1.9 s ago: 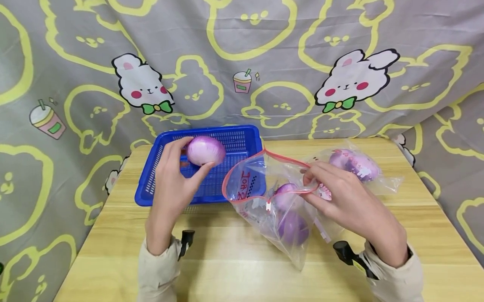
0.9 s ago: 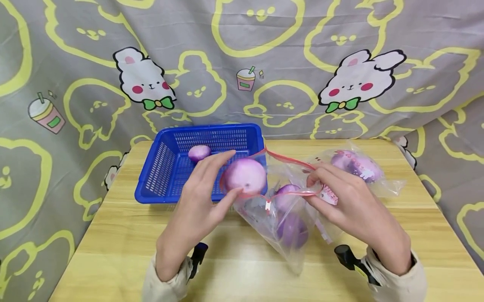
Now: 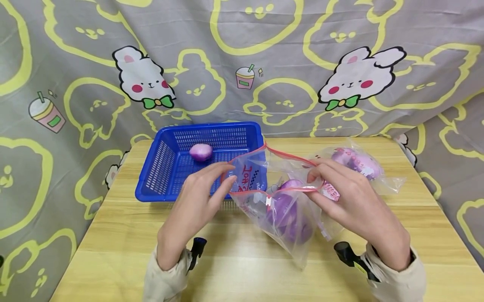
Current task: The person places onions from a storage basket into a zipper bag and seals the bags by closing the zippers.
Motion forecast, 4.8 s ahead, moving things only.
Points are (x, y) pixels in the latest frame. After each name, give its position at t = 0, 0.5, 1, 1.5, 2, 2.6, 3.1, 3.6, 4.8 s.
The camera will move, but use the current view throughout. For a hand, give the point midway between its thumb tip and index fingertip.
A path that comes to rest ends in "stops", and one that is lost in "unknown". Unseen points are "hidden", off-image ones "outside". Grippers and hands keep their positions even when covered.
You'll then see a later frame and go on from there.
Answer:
left hand: (236, 175) (245, 182) (242, 186) (234, 176) (203, 152) (216, 118) (215, 134) (206, 151) (208, 145)
right hand: (310, 188) (309, 192) (310, 168) (303, 178) stops

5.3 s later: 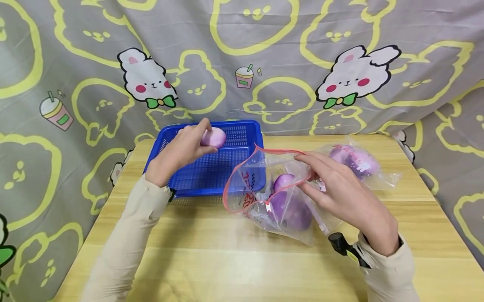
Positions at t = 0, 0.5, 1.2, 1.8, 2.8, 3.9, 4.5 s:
pale purple onion: (213, 138) (213, 140) (225, 156) (224, 158) (257, 174) (258, 207) (258, 207)
clear Toy Story bag with red zipper: (271, 195) (270, 194) (268, 193) (267, 194) (276, 198) (269, 195) (265, 203)
left hand: (213, 141) (210, 147) (228, 165) (229, 170) (259, 186) (238, 174) (249, 167)
right hand: (298, 172) (296, 172) (293, 171) (291, 172) (294, 171) (293, 176) (303, 194)

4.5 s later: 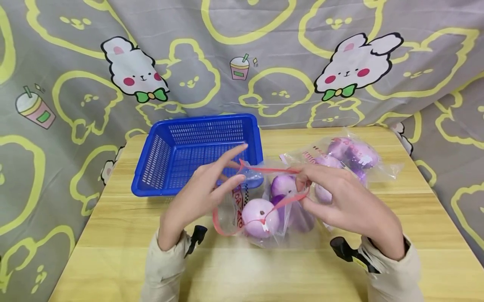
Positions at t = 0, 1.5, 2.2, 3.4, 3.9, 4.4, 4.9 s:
clear Toy Story bag with red zipper: (265, 204) (338, 208) (338, 197) (295, 207) (293, 203) (293, 199) (293, 197)
left hand: (247, 166) (224, 164) (269, 161) (304, 162) (298, 163) stops
right hand: (305, 193) (404, 176) (439, 161) (297, 174) (300, 170) (305, 170) (314, 163)

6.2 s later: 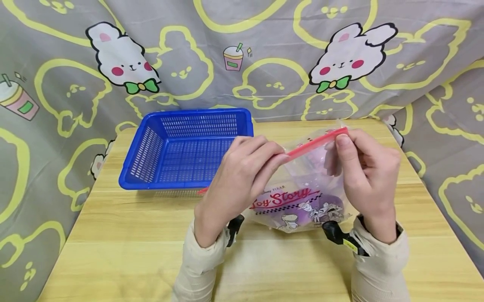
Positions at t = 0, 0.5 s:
clear Toy Story bag with red zipper: (296, 190) (307, 191)
left hand: (287, 159) (272, 173)
right hand: (337, 142) (350, 146)

